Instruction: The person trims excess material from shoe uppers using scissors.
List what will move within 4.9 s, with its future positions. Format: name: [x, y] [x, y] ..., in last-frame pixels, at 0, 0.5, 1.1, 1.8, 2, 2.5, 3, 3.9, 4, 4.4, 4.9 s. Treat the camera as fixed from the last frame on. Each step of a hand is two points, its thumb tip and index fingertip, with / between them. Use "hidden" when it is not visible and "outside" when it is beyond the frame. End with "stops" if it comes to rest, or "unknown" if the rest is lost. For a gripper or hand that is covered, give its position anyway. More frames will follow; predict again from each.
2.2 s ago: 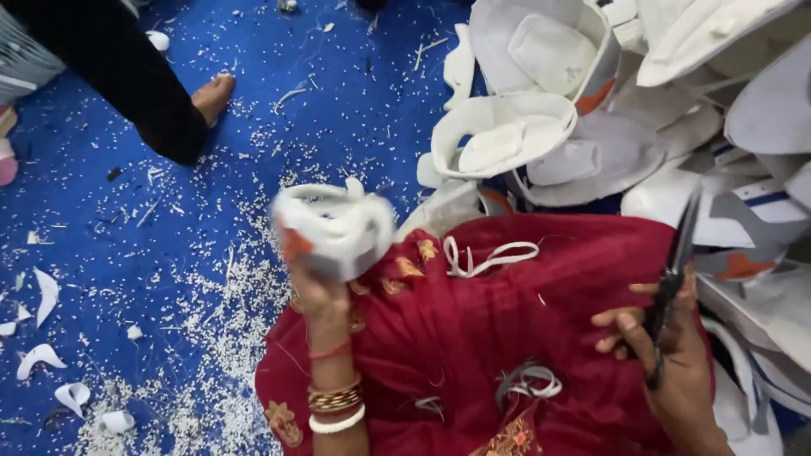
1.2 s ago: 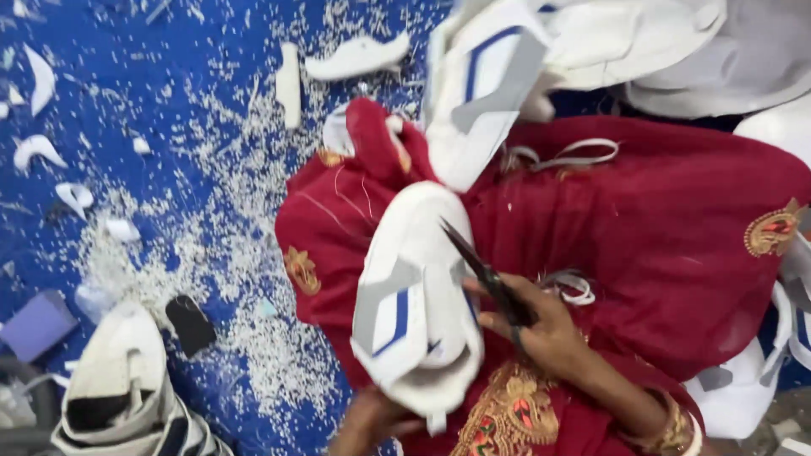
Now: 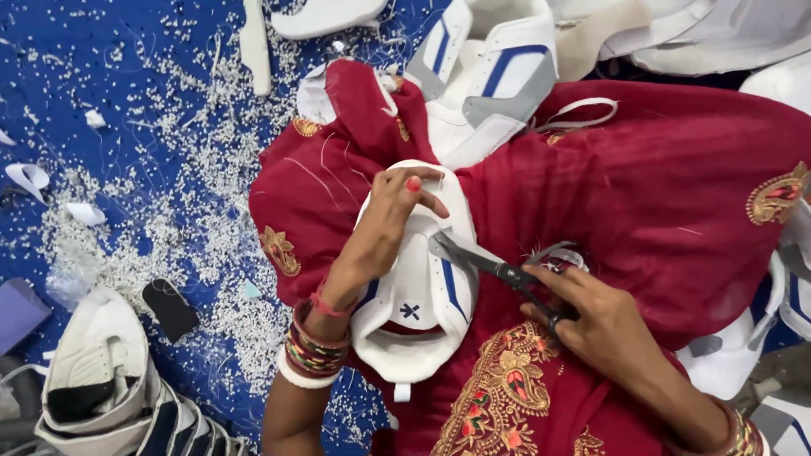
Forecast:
black-handled scissors: [509, 274] [501, 264] [482, 250] [521, 226] [496, 230] [453, 253] [427, 253] [476, 248] [482, 245] [507, 225] [490, 203]
white shoe upper with blue stripes: [413, 276] [406, 270] [408, 262] [435, 254] [373, 266] [366, 259] [366, 247] [355, 256] [353, 256] [280, 252] [380, 231]
left hand: [419, 179]/[442, 171] [389, 205]/[419, 191] [398, 225]/[402, 210] [365, 318]/[354, 274] [363, 341]/[364, 321] [362, 263]/[348, 213] [346, 230]/[356, 202] [310, 291]/[266, 256] [316, 309]/[270, 275] [281, 339]/[287, 313] [299, 316]/[313, 266]
right hand: [530, 310]/[529, 265] [539, 296]/[521, 254] [538, 287]/[502, 239] [522, 279]/[525, 233] [496, 285]/[497, 239] [460, 295]/[463, 250] [474, 282]/[451, 248] [482, 282]/[495, 248] [486, 280]/[500, 246] [499, 269]/[510, 231] [472, 265]/[476, 236]

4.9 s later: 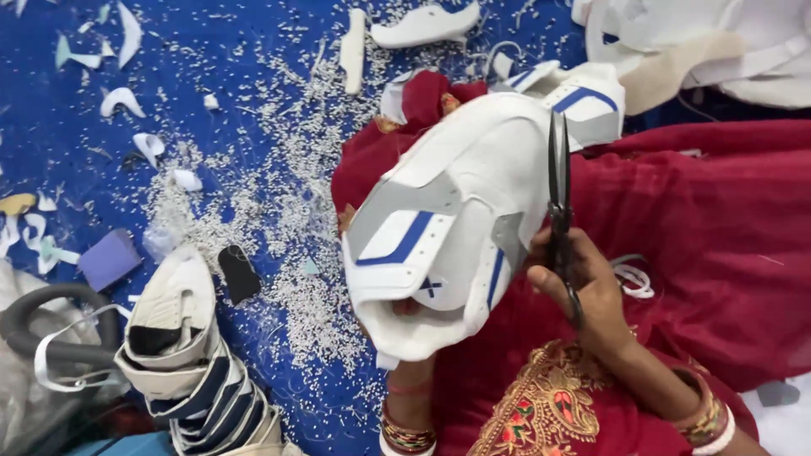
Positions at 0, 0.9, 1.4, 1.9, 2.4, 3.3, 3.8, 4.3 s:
black-handled scissors: [559, 215] [556, 235] [572, 248] [557, 236] [524, 227] [532, 229] [549, 165] [545, 160]
white shoe upper with blue stripes: [450, 228] [472, 270] [478, 265] [452, 255] [447, 252] [454, 252] [443, 239] [437, 232]
left hand: [372, 291]/[386, 251] [437, 254]/[425, 229] [408, 215]/[412, 208] [353, 227]/[362, 225] [342, 231]/[354, 230] [402, 296]/[387, 276] [351, 280]/[377, 259] [350, 283]/[367, 245]
right hand: [533, 274]/[540, 246] [539, 284]/[543, 257] [570, 280]/[582, 241] [547, 285]/[551, 249] [518, 276]/[516, 253] [523, 278]/[519, 261] [530, 221]/[525, 189] [530, 208]/[523, 182]

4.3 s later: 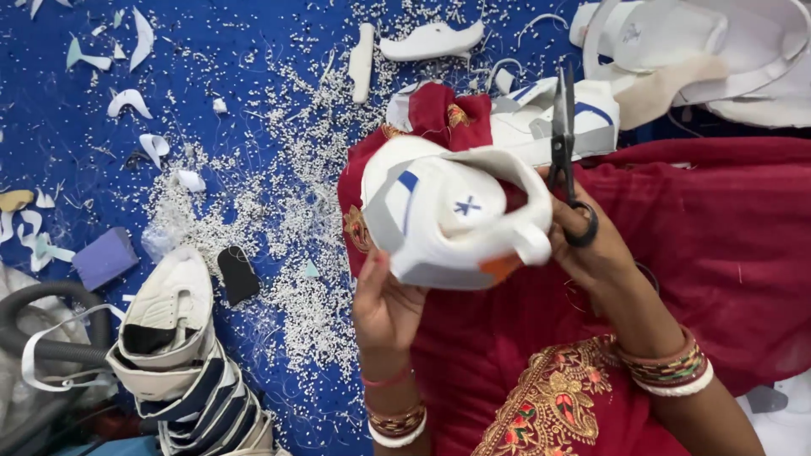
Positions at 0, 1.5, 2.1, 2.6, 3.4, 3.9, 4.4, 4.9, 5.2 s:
black-handled scissors: [563, 152] [573, 185] [641, 164] [604, 199] [559, 242] [599, 258] [577, 265] [598, 244] [588, 263]
white shoe upper with blue stripes: [454, 215] [458, 234] [505, 222] hidden hidden hidden hidden hidden hidden
white shoe upper with blue stripes: [545, 117] [545, 117] [545, 117] [574, 124] [486, 258] [501, 245] [500, 241] [501, 237] [498, 242]
left hand: [367, 258]/[386, 222] [395, 254]/[441, 218] [375, 237]/[423, 205] [642, 92]/[609, 72] [454, 263]/[450, 212] [500, 235]/[515, 213] [487, 208]/[489, 199] [437, 172]/[409, 143] [490, 227]/[487, 218]
right hand: [547, 196]/[539, 173] [530, 236]/[545, 210] [603, 225]/[621, 192] unknown

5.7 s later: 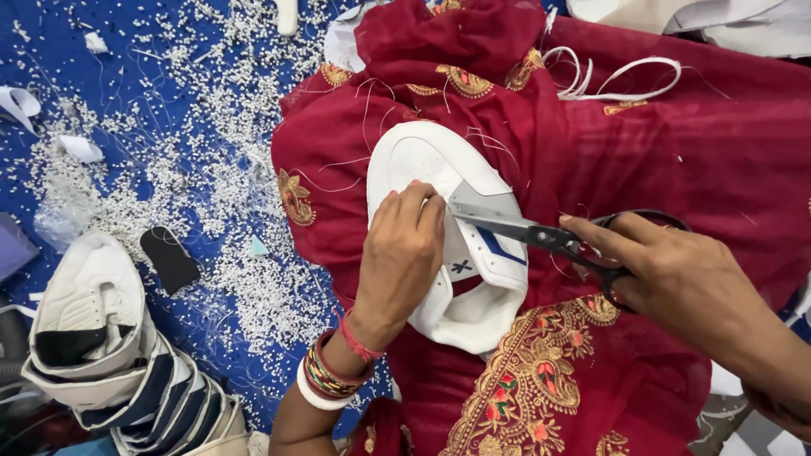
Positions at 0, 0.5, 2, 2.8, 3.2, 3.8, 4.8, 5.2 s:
black-handled scissors: [547, 237] [544, 229] [525, 136] [499, 244] [490, 236] [488, 231] [489, 213] [537, 199]
white shoe upper with blue stripes: [449, 237] [451, 235] [448, 223] [414, 241] [419, 240] [413, 240] [414, 245] [428, 237]
left hand: [438, 218]/[436, 197] [382, 194]/[390, 157] [427, 370]/[456, 351] [368, 225]/[375, 199] [390, 223]/[389, 210] [260, 204]/[225, 192] [366, 186]/[321, 133] [226, 83]/[221, 54]
right hand: [618, 281]/[563, 213] [590, 271]/[557, 213] [541, 246]/[549, 213] [557, 282]/[523, 226] [550, 272]/[513, 221] [540, 263]/[508, 213] [482, 264]/[489, 226] [503, 252]/[520, 229]

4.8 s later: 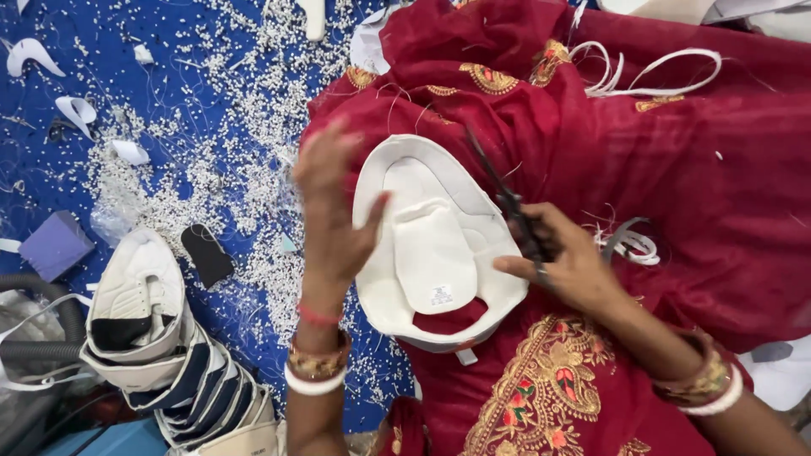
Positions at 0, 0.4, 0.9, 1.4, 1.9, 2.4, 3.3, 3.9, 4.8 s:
black-handled scissors: [512, 209] [560, 194] [559, 126] [572, 148] [578, 124] [566, 132] [623, 163] [625, 248] [673, 171]
white shoe upper with blue stripes: [437, 241] [450, 232] [439, 176] [395, 126] [453, 162] [447, 177] [447, 178] [416, 166] [419, 161]
left hand: [388, 183]/[345, 134] [264, 92]/[259, 66] [463, 307]/[444, 255] [378, 203]/[343, 159] [430, 237]/[410, 197] [423, 246]/[417, 199] [515, 251]/[518, 225] [394, 228]/[388, 190] [394, 237]/[381, 188]
right hand: [504, 260]/[513, 223] [526, 247]/[543, 225] [530, 189]/[541, 165] [546, 209]/[538, 180] [588, 166]/[549, 168] [562, 185]/[552, 170] [616, 224]/[650, 172] [632, 280]/[648, 220] [638, 240]/[621, 200]

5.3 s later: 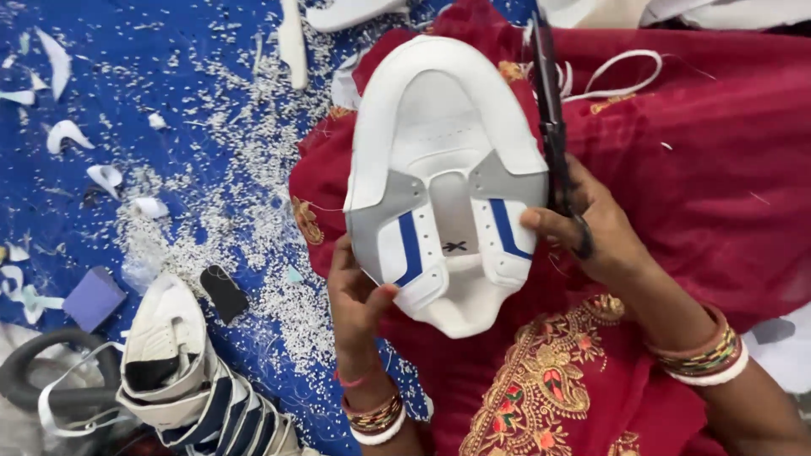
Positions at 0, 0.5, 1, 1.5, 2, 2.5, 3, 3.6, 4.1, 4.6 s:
black-handled scissors: [554, 137] [579, 137] [582, 141] [581, 142] [580, 145] [559, 159] [537, 170] [544, 168] [567, 188] [627, 209]
white shoe upper with blue stripes: [444, 187] [463, 183] [468, 186] [471, 186] [474, 190] [472, 192] [468, 198] [472, 204] [472, 216] [465, 213]
left hand: [382, 288]/[372, 237] [429, 273]/[389, 227] [431, 276]/[393, 233] [433, 275]/[395, 232] [436, 275]/[404, 234] [459, 261]/[418, 226] [459, 251]/[422, 227] [465, 253]/[435, 224] [454, 264]/[440, 223] [436, 280]/[436, 235]
right hand: [526, 214]/[528, 168] [541, 206]/[559, 164] [544, 213]/[561, 167] [547, 212]/[561, 164] [547, 214]/[563, 164] [526, 236]/[551, 167] [504, 238]/[549, 171] [514, 233]/[551, 175] [521, 234]/[569, 185] [580, 255]/[602, 226]

